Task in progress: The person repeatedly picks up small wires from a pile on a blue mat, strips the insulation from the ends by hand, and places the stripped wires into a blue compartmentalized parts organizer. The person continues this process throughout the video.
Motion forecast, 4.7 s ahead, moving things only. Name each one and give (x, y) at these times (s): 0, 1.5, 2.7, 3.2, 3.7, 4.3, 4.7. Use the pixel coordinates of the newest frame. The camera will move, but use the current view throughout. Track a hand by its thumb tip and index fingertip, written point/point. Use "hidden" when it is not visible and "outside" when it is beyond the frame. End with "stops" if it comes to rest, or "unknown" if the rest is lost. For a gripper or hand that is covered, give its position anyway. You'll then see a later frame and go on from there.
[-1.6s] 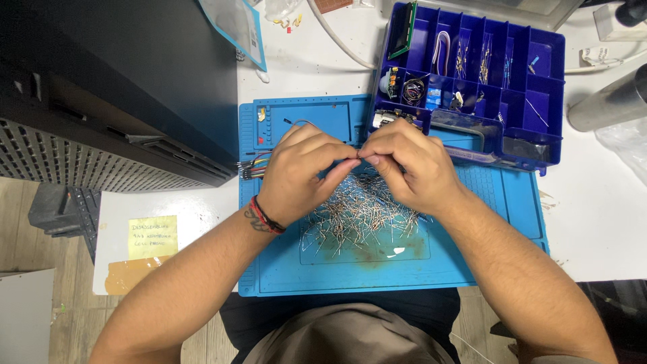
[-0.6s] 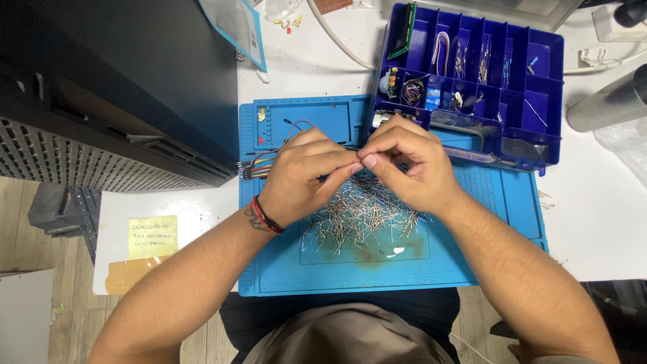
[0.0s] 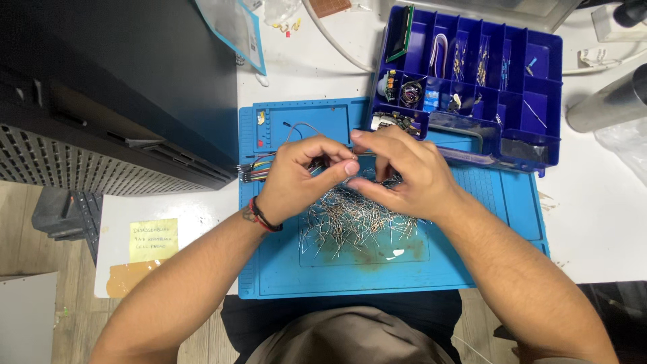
left hand: (354, 167)/(354, 159) (360, 188)/(359, 173) (346, 172)/(340, 176) (340, 176)/(343, 174) (340, 182)/(344, 182) stops
right hand: (352, 177)/(355, 135) (423, 102)/(414, 69) (375, 180)/(371, 171) (375, 183)/(370, 173) (378, 183)/(373, 173) (373, 185)/(374, 181) (371, 189)/(378, 184)

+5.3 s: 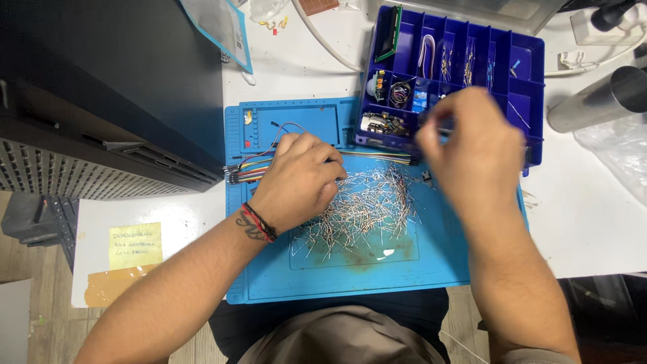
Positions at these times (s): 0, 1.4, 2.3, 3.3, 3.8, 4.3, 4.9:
left hand: (331, 178)/(336, 180) (350, 175)/(342, 175) (346, 160)/(348, 154) (346, 164)/(349, 161) (348, 171)/(351, 166) stops
right hand: (437, 122)/(436, 118) (362, 161)/(355, 150) (364, 159)/(368, 157) (383, 184)/(381, 172) (385, 186)/(380, 170) (381, 186)/(380, 178) (377, 185)/(383, 179)

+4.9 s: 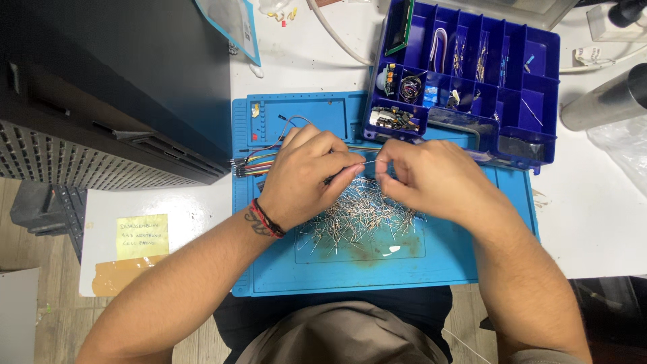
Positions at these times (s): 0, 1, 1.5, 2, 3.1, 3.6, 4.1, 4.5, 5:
left hand: (356, 166)/(360, 162) (356, 160)/(361, 155) (353, 160)/(361, 151) (354, 162)/(361, 158) (355, 163)/(361, 161) (354, 162)/(360, 160) (351, 152)/(362, 151) (353, 153)/(362, 148) (353, 158)/(364, 151)
right hand: (384, 181)/(390, 175) (463, 88)/(451, 74) (369, 150)/(366, 153) (365, 155)/(364, 159) (365, 152)/(362, 155) (366, 152)/(363, 154) (375, 153)/(378, 120) (355, 172)/(358, 125) (352, 174)/(357, 129)

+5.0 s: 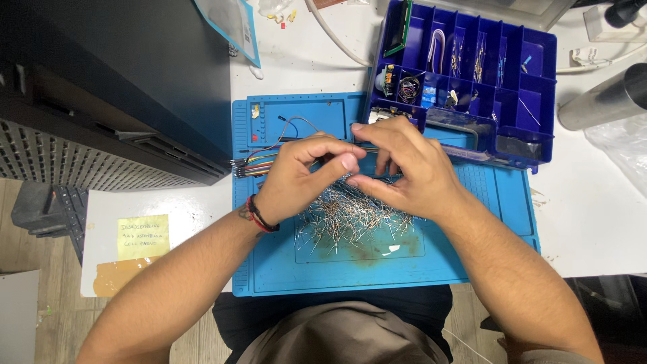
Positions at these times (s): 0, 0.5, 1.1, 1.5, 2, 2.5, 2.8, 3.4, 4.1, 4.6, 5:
small blue wire-lead resistor: hidden hidden hidden hidden hidden (366, 175) (365, 163) (366, 163) (361, 160) (364, 153) (363, 155)
left hand: (353, 159)/(364, 152) (340, 143)/(351, 139) (343, 146)/(350, 143) (341, 156)/(357, 148) (350, 184)/(351, 177) (359, 176)/(356, 172) (356, 169)/(356, 153) (360, 170)/(363, 159) (355, 166)/(360, 164) (351, 160)/(357, 153) (353, 162)/(360, 155)
right hand: (352, 175)/(357, 130) (434, 86)/(484, 34) (472, 71)/(516, 7) (493, 61)/(524, 81) (392, 133)/(404, 129) (391, 135)/(392, 129) (370, 162)/(369, 153) (372, 156)/(375, 159) (371, 159)/(374, 165) (372, 161)/(372, 149) (370, 153)/(371, 155)

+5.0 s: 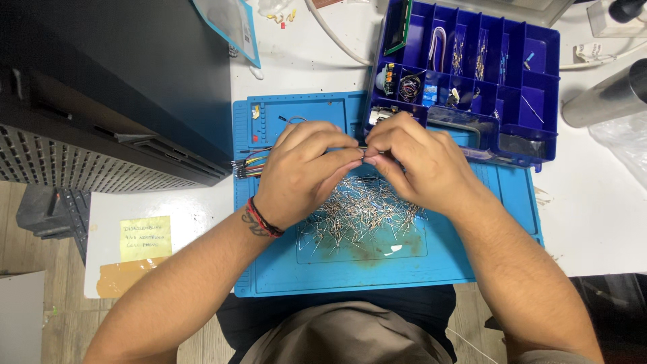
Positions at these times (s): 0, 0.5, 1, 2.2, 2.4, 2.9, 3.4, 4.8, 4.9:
left hand: (354, 161)/(361, 154) (354, 158)/(360, 156) (351, 153)/(357, 150) (349, 156)/(354, 137) (350, 159)/(357, 140) (357, 165)/(364, 151) (350, 157)/(360, 149) (356, 159)/(361, 156) (355, 158)/(362, 154)

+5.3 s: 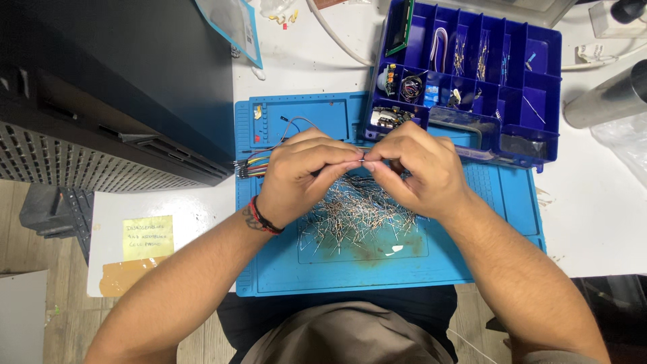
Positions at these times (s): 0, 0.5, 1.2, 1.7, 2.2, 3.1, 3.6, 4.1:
small blue wire-lead resistor: (363, 161) (364, 163) (367, 170) (365, 162) (363, 157) (357, 149) (502, 50) hidden
left hand: (357, 160)/(362, 158) (357, 161)/(362, 159) (360, 168)/(368, 167) (357, 163)/(363, 162) (353, 158)/(359, 158) (350, 149)/(357, 139) (344, 147)/(343, 123) (323, 129)/(311, 101)
right hand: (366, 156)/(366, 159) (366, 160)/(368, 160) (366, 167)/(371, 170) (372, 158)/(370, 160) (367, 155)/(367, 152) (377, 143)/(377, 146) (508, 64)/(513, 64) (419, 102)/(417, 88)

